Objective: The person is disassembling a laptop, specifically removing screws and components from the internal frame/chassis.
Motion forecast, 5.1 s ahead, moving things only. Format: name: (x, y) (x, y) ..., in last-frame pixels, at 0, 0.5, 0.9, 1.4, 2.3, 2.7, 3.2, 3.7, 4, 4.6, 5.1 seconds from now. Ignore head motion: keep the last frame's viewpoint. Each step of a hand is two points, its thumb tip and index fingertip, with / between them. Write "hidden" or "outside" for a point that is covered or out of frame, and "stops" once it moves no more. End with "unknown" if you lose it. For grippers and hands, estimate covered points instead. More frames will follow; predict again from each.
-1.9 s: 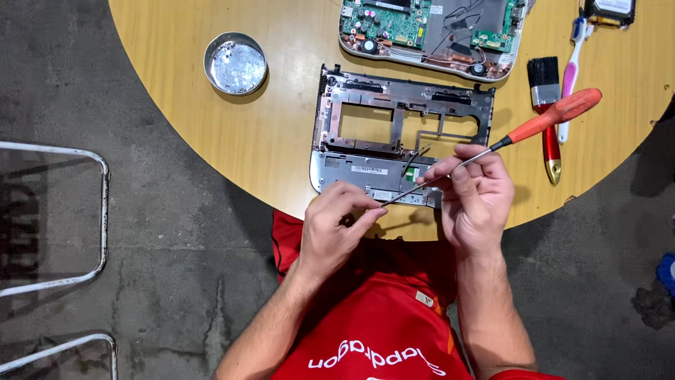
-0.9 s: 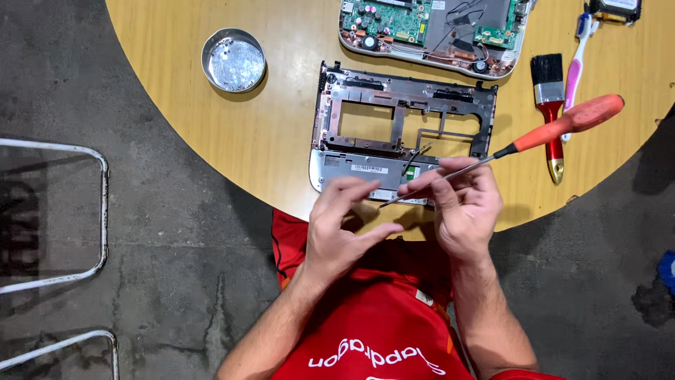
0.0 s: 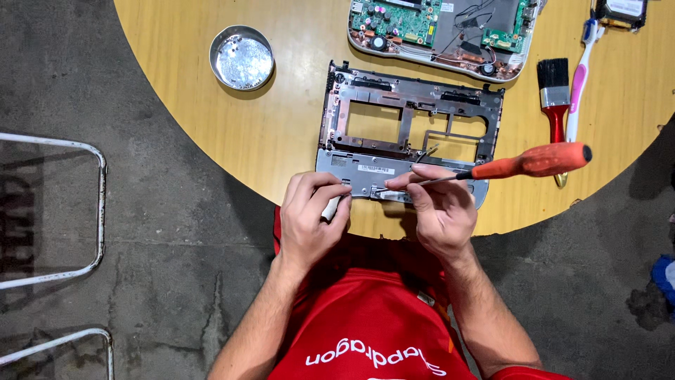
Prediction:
long orange-handled screwdriver: (469, 174) (455, 183) (440, 187) (414, 178) (417, 180) (399, 173) (406, 199) (631, 188) hidden hidden hidden
grey laptop palmrest frame: (409, 135) (409, 135) (409, 135) (409, 135) (409, 135) (409, 135) (409, 135) (409, 135) (409, 158) (443, 205) (436, 198)
left hand: (347, 193)/(349, 189) (346, 193)/(350, 191) (350, 194)/(352, 189) (404, 193)/(404, 182) (397, 193)/(409, 202) (422, 198)/(414, 195) (397, 216)/(412, 231) (413, 229)/(439, 178) (358, 253)/(359, 189) (403, 256)/(386, 243) (421, 244)/(411, 232)
right hand: (411, 186)/(416, 168) (399, 190)/(403, 172) (388, 192)/(389, 183) (384, 192)/(391, 184) (390, 189)/(400, 199) (385, 189)/(391, 195) (421, 256)/(456, 199) (570, 194)/(592, 148) (444, 242)/(456, 193) (542, 239)/(562, 225) (530, 234)/(548, 221)

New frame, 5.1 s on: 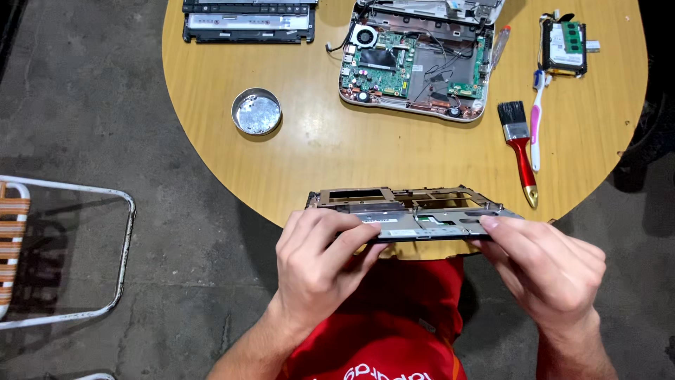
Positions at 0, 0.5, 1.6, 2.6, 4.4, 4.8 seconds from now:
long orange-handled screwdriver: hidden hidden hidden hidden (572, 243) (450, 210)
grey laptop palmrest frame: (411, 214) (408, 215) (412, 214) (415, 217) (396, 194) (394, 175)
left hand: (384, 238)/(374, 228) (380, 237)/(369, 228) (382, 235)/(371, 232) (381, 237)/(371, 236) (367, 240)/(365, 244) (364, 231)/(361, 226)
right hand: (480, 234)/(490, 220) (479, 236)/(489, 222) (480, 236)/(494, 220) (485, 241)/(493, 226) (643, 222)/(620, 195) (499, 203)/(498, 177)

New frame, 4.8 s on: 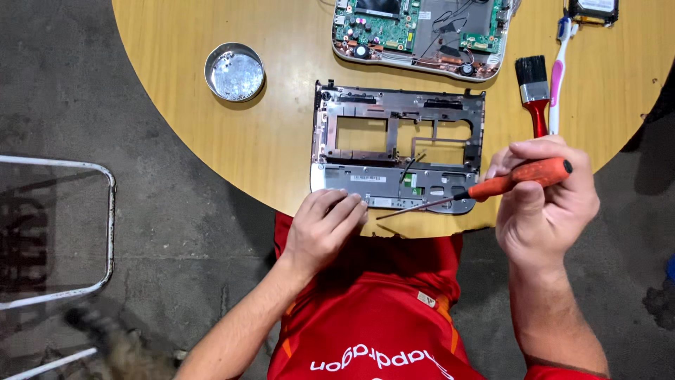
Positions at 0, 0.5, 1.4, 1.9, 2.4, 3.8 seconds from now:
long orange-handled screwdriver: (466, 194) (462, 188) (432, 196) (483, 188) (480, 195) (420, 200)
left hand: (364, 213)/(361, 207) (359, 215)/(364, 204) (358, 216)/(363, 203) (371, 214)/(374, 196) (360, 211)/(371, 195) (353, 212)/(365, 201)
right hand: (529, 189)/(523, 155) (521, 195)/(529, 151) (458, 216)/(479, 160) (536, 203)/(565, 148) (534, 214)/(559, 156) (440, 216)/(462, 156)

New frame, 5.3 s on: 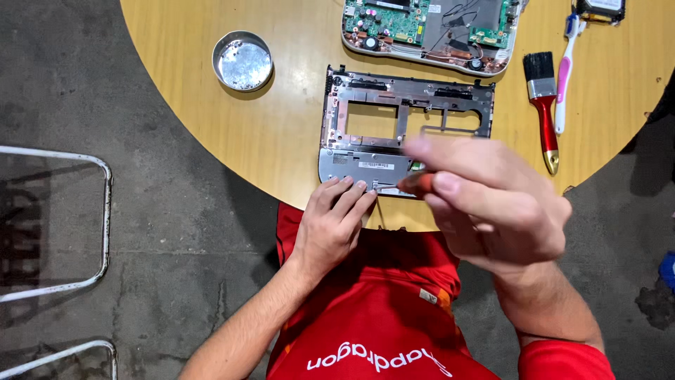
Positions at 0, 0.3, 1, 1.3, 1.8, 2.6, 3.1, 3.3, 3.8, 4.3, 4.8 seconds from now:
long orange-handled screwdriver: (413, 184) (417, 178) (412, 172) (420, 168) (418, 172) (434, 182) (509, 107) (503, 58) (498, 24) (488, 17) (510, 15)
grey laptop palmrest frame: (406, 134) (406, 134) (406, 134) (406, 134) (406, 134) (406, 173) (446, 185) (459, 183) (470, 172) (477, 170) (480, 168)
left hand: (358, 205)/(372, 191) (364, 205)/(371, 191) (361, 205)/(370, 192) (349, 202)/(363, 185) (364, 198)/(366, 187) (367, 228)/(372, 207) (399, 233)/(394, 221) (413, 225)/(404, 219) (418, 212)/(415, 205) (422, 208)/(421, 203) (420, 203)/(424, 200)
right hand: (428, 201)/(449, 185) (388, 191)/(440, 187) (380, 189)/(433, 179) (416, 170)/(446, 165) (408, 174)/(436, 164) (460, 164)/(501, 119) (527, 42)/outside outside outside outside (472, 41)/outside

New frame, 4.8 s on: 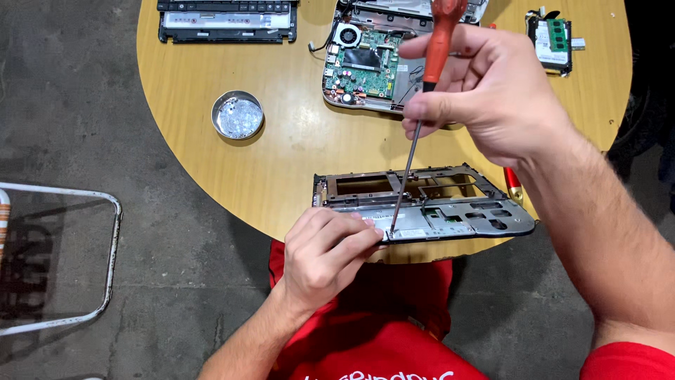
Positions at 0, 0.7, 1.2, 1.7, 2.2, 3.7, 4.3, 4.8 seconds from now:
long orange-handled screwdriver: (428, 87) (419, 82) (408, 72) (405, 56) (403, 50) (414, 72) stops
grey laptop palmrest frame: (413, 205) (455, 205) (465, 204) (474, 122) (483, 66) (478, 94) (475, 99) (475, 104)
left hand: (374, 235)/(376, 231) (377, 233)/(379, 230) (376, 222)/(377, 222) (384, 206)/(384, 201) (379, 195)/(387, 198) (386, 220)/(397, 221) stops
right hand: (400, 106)/(402, 62) (402, 125)/(388, 120) (394, 127)/(397, 134) (405, 109)/(385, 103) (404, 100)/(382, 94) (398, 140)/(403, 134) (392, 149)/(410, 131) (408, 140)/(398, 140)

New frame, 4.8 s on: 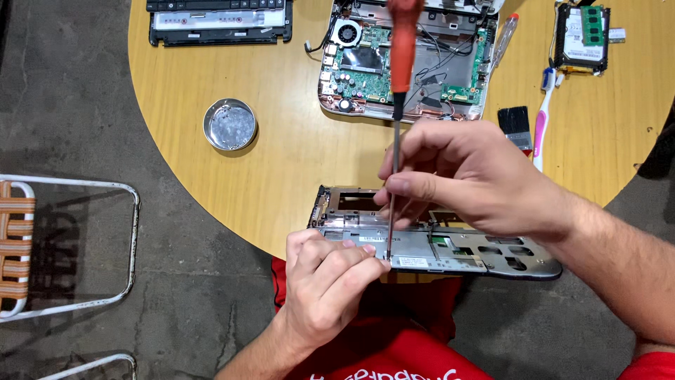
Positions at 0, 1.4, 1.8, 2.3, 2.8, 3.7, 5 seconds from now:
long orange-handled screwdriver: (399, 103) (408, 112) (421, 111) (422, 105) (412, 108) (423, 105) (444, 93)
right hand: (393, 183)/(384, 180) (378, 205)/(415, 191) (405, 198)/(379, 190) (398, 189)/(400, 174) (398, 189)/(400, 174) (413, 177)/(388, 159) (424, 167)/(407, 128)

